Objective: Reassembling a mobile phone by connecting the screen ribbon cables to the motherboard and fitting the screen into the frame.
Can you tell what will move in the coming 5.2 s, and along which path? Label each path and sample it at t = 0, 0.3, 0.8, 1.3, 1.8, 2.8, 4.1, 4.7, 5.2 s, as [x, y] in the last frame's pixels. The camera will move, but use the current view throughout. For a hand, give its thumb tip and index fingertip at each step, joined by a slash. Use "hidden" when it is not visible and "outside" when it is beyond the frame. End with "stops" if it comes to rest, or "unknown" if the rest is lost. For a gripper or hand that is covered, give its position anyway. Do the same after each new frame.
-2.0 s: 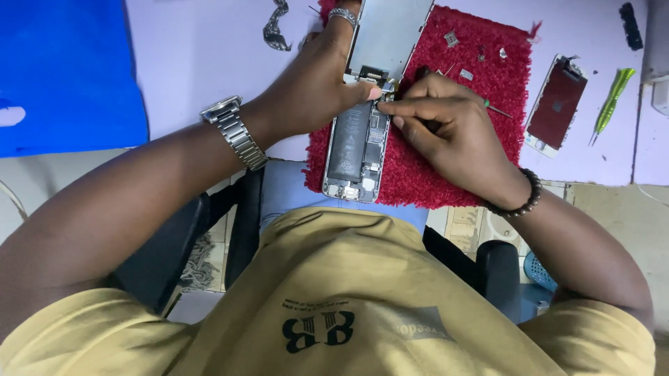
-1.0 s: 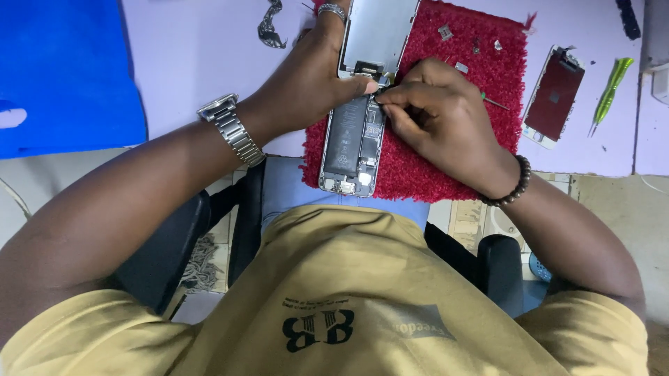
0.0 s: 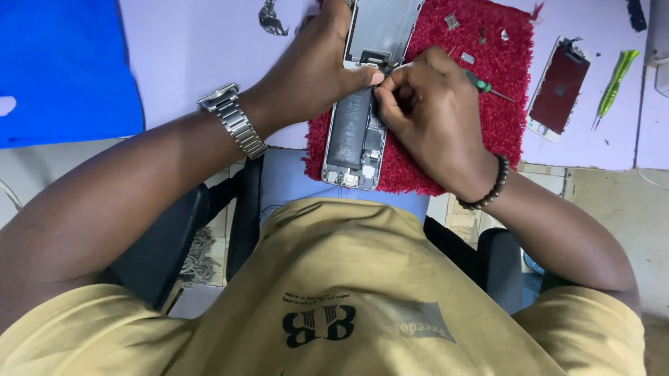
left hand: [379, 76]/[356, 29] [382, 75]/[371, 8] [374, 78]/[345, 41] [388, 78]/[416, 22] [390, 62]/[388, 58] [391, 86]/[385, 90] [393, 64]/[396, 53] [388, 58]/[402, 64] [405, 55]/[401, 78]
right hand: [383, 88]/[393, 92] [414, 49]/[438, 38] [384, 60]/[412, 17] [387, 57]/[420, 29] [381, 59]/[401, 44] [387, 58]/[411, 48] [388, 56]/[419, 48] [398, 60]/[412, 50] [398, 62]/[408, 47]

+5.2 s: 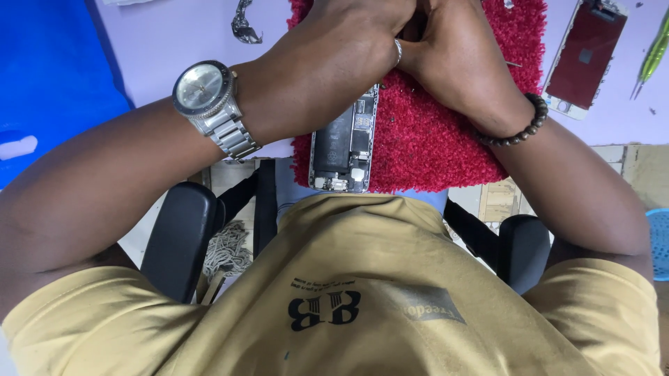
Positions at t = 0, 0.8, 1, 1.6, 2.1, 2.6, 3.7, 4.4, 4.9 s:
white phone screen assembly: hidden hidden hidden hidden [389, 18] [359, 23] [393, 22] [392, 27] [391, 21]
left hand: [386, 44]/[383, 70] [378, 45]/[384, 62] [375, 44]/[381, 63] [378, 46]/[379, 67] [351, 69]/[387, 49] [362, 82]/[326, 21] [360, 86]/[345, 43] [358, 56]/[364, 46] [359, 53]/[353, 43]
right hand: [383, 51]/[390, 34] [393, 48]/[399, 35] [391, 50]/[396, 38] [393, 50]/[402, 39] [375, 49]/[394, 36] [367, 53]/[401, 36] [375, 92]/[370, 83] [367, 99]/[358, 86] [375, 94]/[359, 88]

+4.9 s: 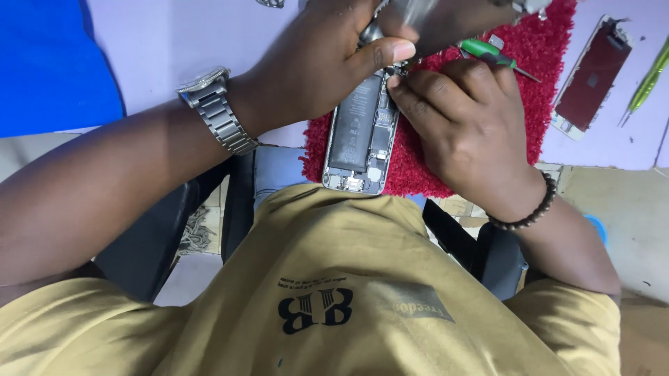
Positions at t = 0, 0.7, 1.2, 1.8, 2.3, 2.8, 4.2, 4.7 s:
white phone screen assembly: [450, 18] [448, 15] [449, 11] [461, 9] [445, 17] [442, 14] [436, 20] [442, 26]
left hand: [406, 47]/[398, 33] [409, 45]/[397, 23] [410, 43]/[400, 23] [407, 46]/[404, 34] [404, 56]/[370, 38] [403, 52]/[393, 38] [408, 51]/[396, 36] [415, 75]/[409, 39]
right hand: [410, 94]/[393, 84] [402, 105]/[386, 83] [447, 107]/[413, 92] [412, 107]/[390, 87] [447, 93]/[438, 77] [413, 79]/[432, 69] [409, 91]/[418, 85] [400, 89]/[412, 89]

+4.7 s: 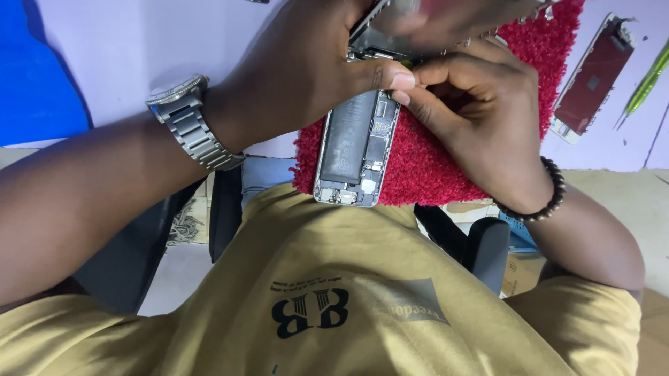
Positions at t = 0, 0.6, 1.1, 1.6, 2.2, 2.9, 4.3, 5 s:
white phone screen assembly: [444, 19] [430, 19] [432, 15] [429, 15] [428, 11] [442, 20] [424, 17] [429, 12]
left hand: [413, 74]/[407, 32] [400, 67]/[368, 45] [400, 74]/[392, 42] [417, 54]/[402, 39] [402, 67]/[399, 36] [402, 70]/[400, 40] [389, 73]/[357, 49] [392, 81]/[383, 32]
right hand: [395, 85]/[407, 86] [413, 74]/[424, 83] [431, 99]/[413, 86] [416, 68]/[425, 66] [409, 81]/[424, 87] [433, 103]/[404, 88] [423, 110]/[405, 92] [403, 108]/[399, 86]

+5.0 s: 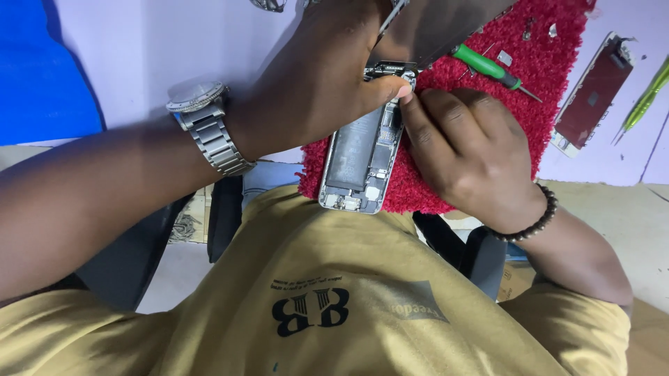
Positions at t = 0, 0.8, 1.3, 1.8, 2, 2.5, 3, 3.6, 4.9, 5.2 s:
white phone screen assembly: [439, 23] [445, 24] [451, 87] [409, 132] [392, 139] [377, 134] [407, 118] [409, 117] [374, 139] [375, 146]
left hand: [400, 88]/[394, 41] [415, 66]/[406, 49] [412, 76]/[405, 61] [363, 83]/[401, 69] [383, 138]/[393, 111] [360, 151]/[375, 124] [332, 158]/[305, 173] [347, 175]/[366, 162] [324, 173]/[311, 130] [323, 229]/[310, 199]
right hand: [409, 115]/[407, 94] [471, 105]/[475, 84] [432, 86]/[445, 69] [427, 174]/[415, 104] [403, 140]/[401, 122] [379, 221]/[380, 173] [448, 176]/[438, 134] [442, 160]/[433, 131] [365, 214]/[375, 175] [383, 212]/[385, 180]

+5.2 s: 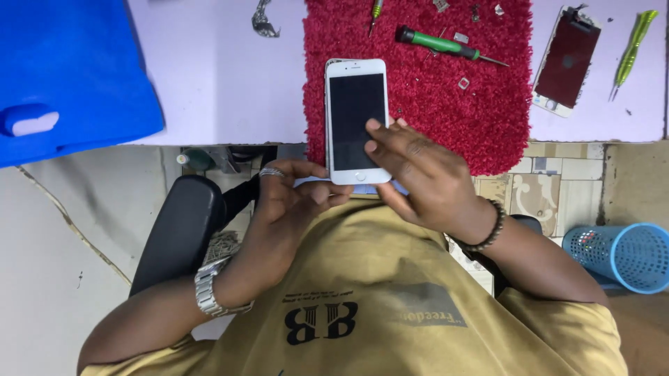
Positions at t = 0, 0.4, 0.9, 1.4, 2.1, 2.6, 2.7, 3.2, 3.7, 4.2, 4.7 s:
white phone screen assembly: [358, 121] [374, 120] [381, 78] [379, 59] [380, 51] [379, 54] [376, 58] [372, 109] [369, 114] [385, 114] [403, 218]
phone body with battery and motherboard: [353, 121] [370, 122] [371, 126] [373, 125] [373, 125] [373, 125] [373, 125] [373, 125] [373, 125] [381, 119] [390, 213]
left hand: [321, 189]/[313, 174] [358, 199]/[356, 180] [328, 134]/[333, 124] [339, 108]/[351, 105] [352, 102]/[377, 75] [348, 102]/[356, 96] [349, 112]/[374, 82] [305, 110]/[315, 73] [321, 163]/[332, 132] [322, 162]/[321, 130] [343, 210]/[378, 176]
right hand: [375, 178]/[370, 147] [404, 170]/[396, 130] [418, 86]/[407, 65] [411, 51]/[401, 35] [398, 42]/[390, 31] [399, 44]/[391, 36] [403, 52]/[394, 39] [410, 160]/[407, 121] [354, 184]/[410, 110] [385, 152]/[454, 70] [408, 251]/[423, 207]

